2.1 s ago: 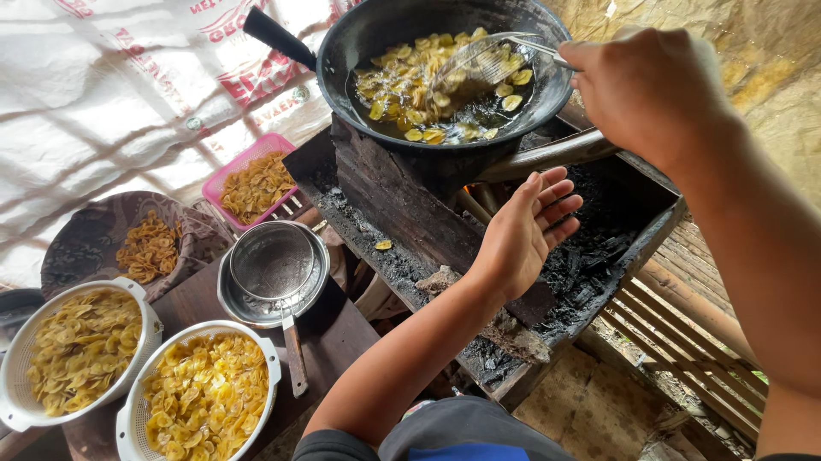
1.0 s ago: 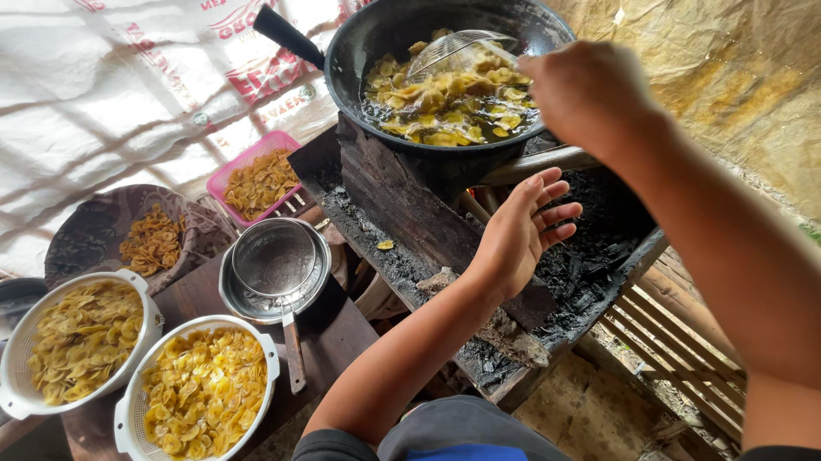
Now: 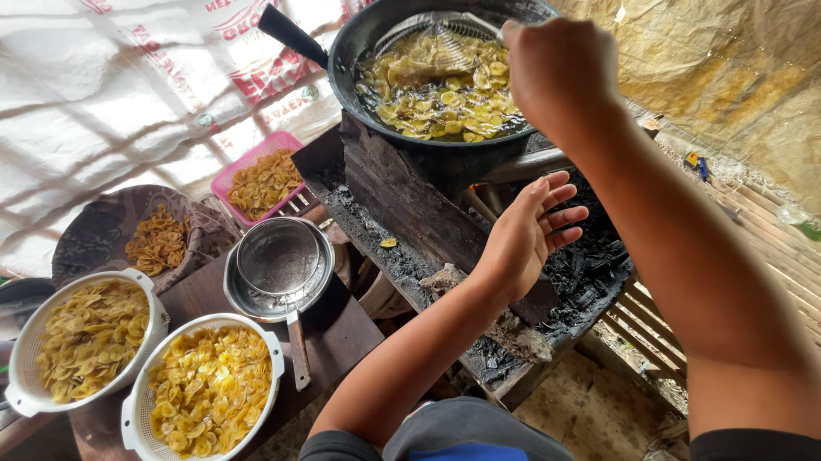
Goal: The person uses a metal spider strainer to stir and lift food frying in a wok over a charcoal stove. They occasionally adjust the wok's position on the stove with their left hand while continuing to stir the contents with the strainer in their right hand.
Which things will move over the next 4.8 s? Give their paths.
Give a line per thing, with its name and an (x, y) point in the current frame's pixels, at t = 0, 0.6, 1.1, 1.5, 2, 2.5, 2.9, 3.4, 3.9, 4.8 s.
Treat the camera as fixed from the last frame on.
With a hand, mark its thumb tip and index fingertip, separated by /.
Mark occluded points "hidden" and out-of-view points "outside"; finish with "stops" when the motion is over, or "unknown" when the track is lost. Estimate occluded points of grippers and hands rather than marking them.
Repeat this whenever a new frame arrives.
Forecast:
metal spider strainer: (459, 36) (502, 44) (490, 49) (457, 36) (472, 23) (498, 78) (495, 53) (484, 60) (432, 42) (521, 10)
left hand: (540, 182)/(566, 176) (541, 182)/(567, 175) (550, 186)/(577, 181) (532, 185)/(561, 181) (533, 186)/(561, 183) (516, 147)/(552, 130) (592, 140)/(574, 98) (522, 131)/(534, 124) (416, 119)/(421, 112) (559, 120)/(522, 107)
right hand: (527, 49)/(521, 36) (591, 57)/(586, 32) (572, 66)/(573, 53) (515, 41)/(519, 34) (523, 44)/(519, 32) (562, 96)/(563, 91) (576, 80)/(577, 67) (550, 70)/(557, 64) (495, 53)/(481, 43) (603, 11)/(614, 5)

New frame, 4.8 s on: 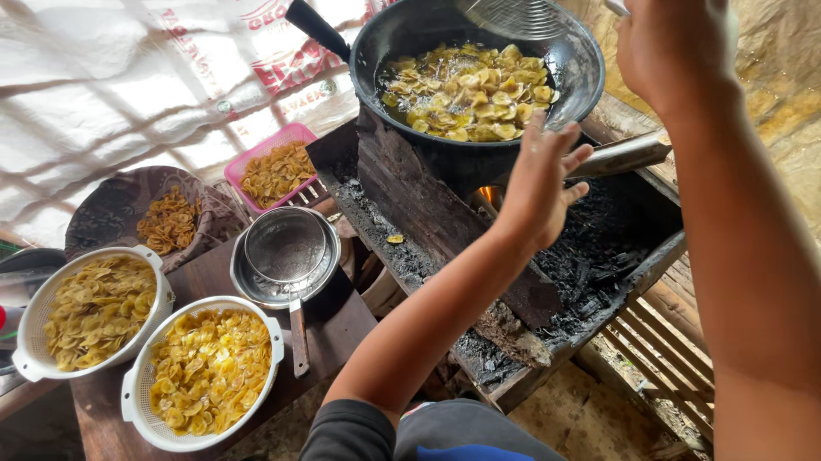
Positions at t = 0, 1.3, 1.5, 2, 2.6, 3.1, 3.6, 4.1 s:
metal spider strainer: (544, 15) (490, 39) (456, 10) (522, 34) (523, 49) (504, 45) (549, 81) (513, 86)
left hand: (575, 126)/(538, 112) (575, 116)/(575, 84) (538, 86)/(541, 63) (638, 121)/(636, 91) (593, 107)/(628, 101) (588, 98)/(616, 112) (715, 175)/(734, 146) (622, 147)/(655, 123)
right hand: (626, 21)/(638, 16) (556, 80)/(557, 46) (523, 43)/(520, 16) (620, 80)/(603, 46) (586, 88)/(579, 65) (570, 65)/(587, 103) (686, 101)/(669, 83) (619, 91)/(600, 59)

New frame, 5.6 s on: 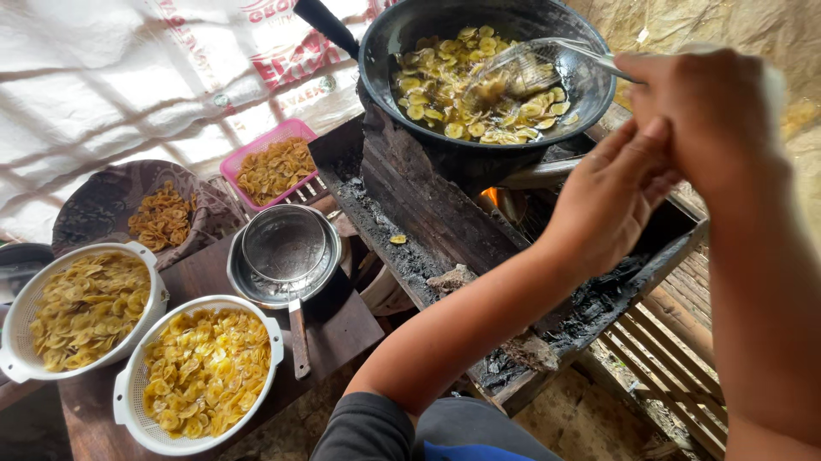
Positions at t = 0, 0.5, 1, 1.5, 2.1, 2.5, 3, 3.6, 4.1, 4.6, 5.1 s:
metal spider strainer: (549, 54) (542, 64) (593, 17) (567, 30) (497, 29) (545, 37) (540, 56) (496, 40) (560, 61) (591, 54) (578, 53)
left hand: (657, 130)/(673, 123) (598, 113)/(631, 109) (642, 92)/(662, 97) (628, 94)/(638, 93) (684, 144)/(673, 97) (667, 162)/(672, 130) (598, 133)/(629, 105) (629, 124)/(668, 114) (675, 148)/(706, 135) (655, 138)/(653, 120) (637, 123)/(634, 103)
right hand: (646, 83)/(636, 55) (614, 98)/(621, 83) (642, 59)/(644, 63) (616, 62)/(614, 68) (616, 77)/(614, 49) (645, 75)/(641, 51) (633, 60)/(613, 37) (614, 50)/(586, 43) (664, 85)/(661, 61) (645, 74)/(648, 78) (618, 81)/(619, 81)

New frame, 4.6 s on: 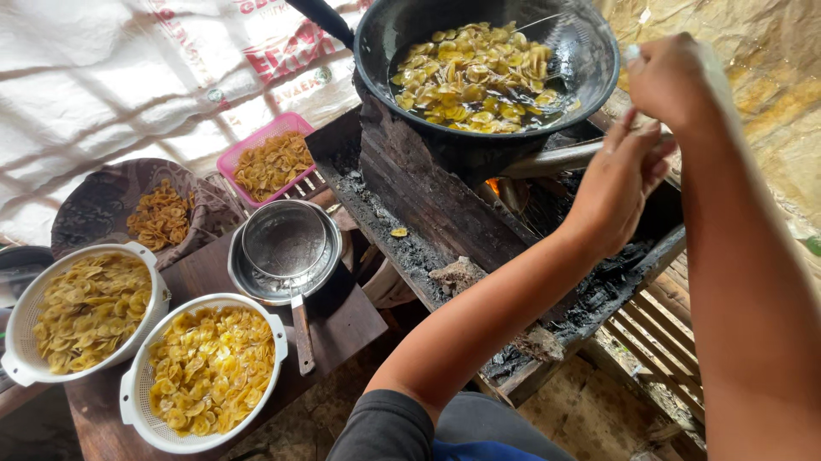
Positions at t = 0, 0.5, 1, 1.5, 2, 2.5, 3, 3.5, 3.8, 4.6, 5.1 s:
metal spider strainer: (582, 36) (569, 35) (495, 16) (503, 39) (448, 27) (447, 13) (553, 33) (556, 31) (527, 46) (520, 16) (505, 16)
left hand: (650, 121)/(648, 102) (631, 107)/(628, 85) (651, 117)/(644, 68) (613, 139)/(617, 98) (548, 121)/(558, 87) (582, 106)/(589, 74) (699, 144)/(715, 113) (635, 132)/(662, 108) (614, 132)/(646, 128) (592, 136)/(617, 118) (550, 137)/(570, 123)
right hand: (638, 54)/(642, 58) (611, 63)/(612, 63) (615, 24)/(621, 17) (591, 53)/(597, 48) (538, 63)/(521, 39) (533, 36)/(528, 14) (698, 59)/(678, 30) (669, 61)/(656, 31) (606, 80)/(606, 57) (625, 35)/(632, 17) (573, 22)/(585, 20)

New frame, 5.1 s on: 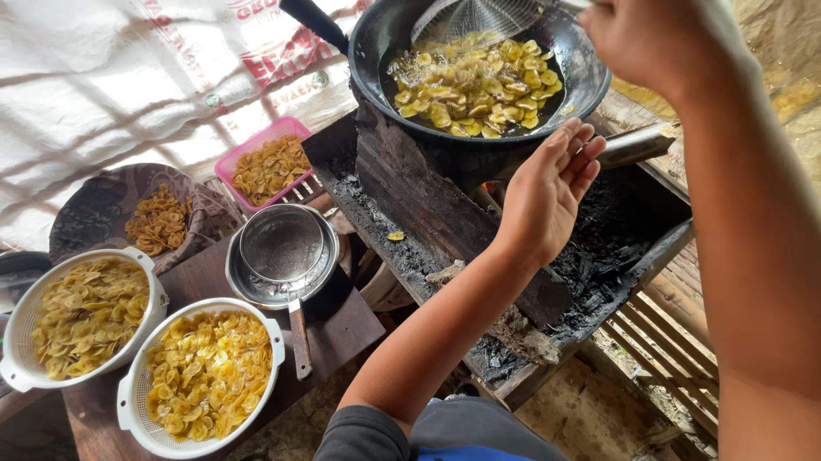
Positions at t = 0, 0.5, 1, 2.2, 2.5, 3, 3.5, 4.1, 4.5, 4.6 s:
metal spider strainer: (513, 13) (483, 12) (556, 48) (563, 13) (560, 31) (547, 51) (482, 10) (466, 29) (496, 12) (461, 5)
left hand: (558, 135)/(578, 121) (561, 146)/(582, 132) (608, 158)/(634, 146) (594, 155)/(606, 135) (587, 158)/(598, 139) (586, 152)/(597, 132) (548, 147)/(560, 130) (551, 147)/(575, 135) (542, 154)/(556, 137) (541, 156)/(556, 140)
right hand: (583, 19)/(595, 17) (549, 37)/(550, 17) (714, 84)/(700, 52) (637, 13)/(648, 21) (626, 62)/(630, 59) (591, 91)/(591, 105) (558, 56)/(561, 57) (550, 90)/(542, 38) (575, 41)/(565, 9) (528, 20)/outside

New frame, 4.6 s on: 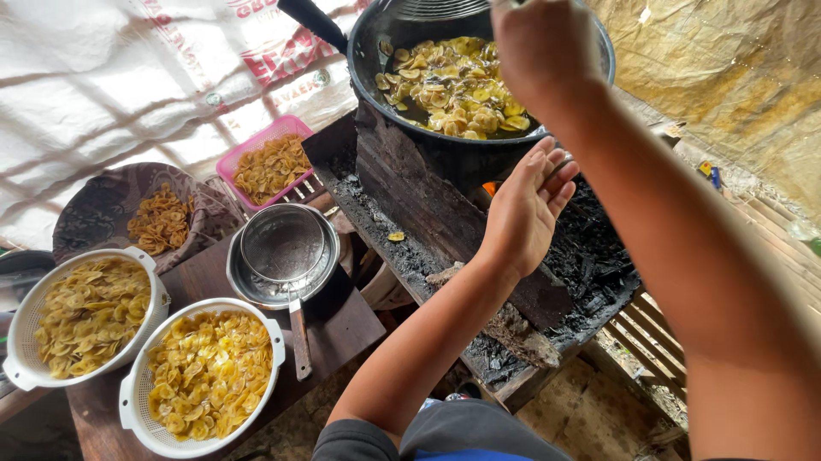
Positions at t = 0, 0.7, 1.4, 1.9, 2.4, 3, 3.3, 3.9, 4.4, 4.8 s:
metal spider strainer: (457, 8) (518, 46) (543, 74) (551, 61) (518, 24) (545, 58) (514, 69) (502, 77) (503, 65) (507, 65)
long bamboo firewood piece: (589, 151) (589, 151) (589, 151) (589, 151) (589, 151) (589, 151) (579, 157) (570, 162) (569, 155) (572, 162)
left hand: (536, 158)/(551, 141) (548, 158)/(567, 142) (564, 162)/(585, 146) (575, 169)/(596, 153) (574, 171)/(593, 157) (561, 166)/(581, 152) (527, 138)/(549, 128) (490, 128)/(499, 114) stops
right hand: (523, 23)/outside (642, 71)/(624, 52) (650, 116)/(651, 100) (655, 93)/(648, 75) (582, 44)/(588, 40) (625, 96)/(619, 74) (553, 130)/(550, 125) (567, 177)/(568, 145) (551, 180)/(552, 151) (549, 186)/(553, 149)

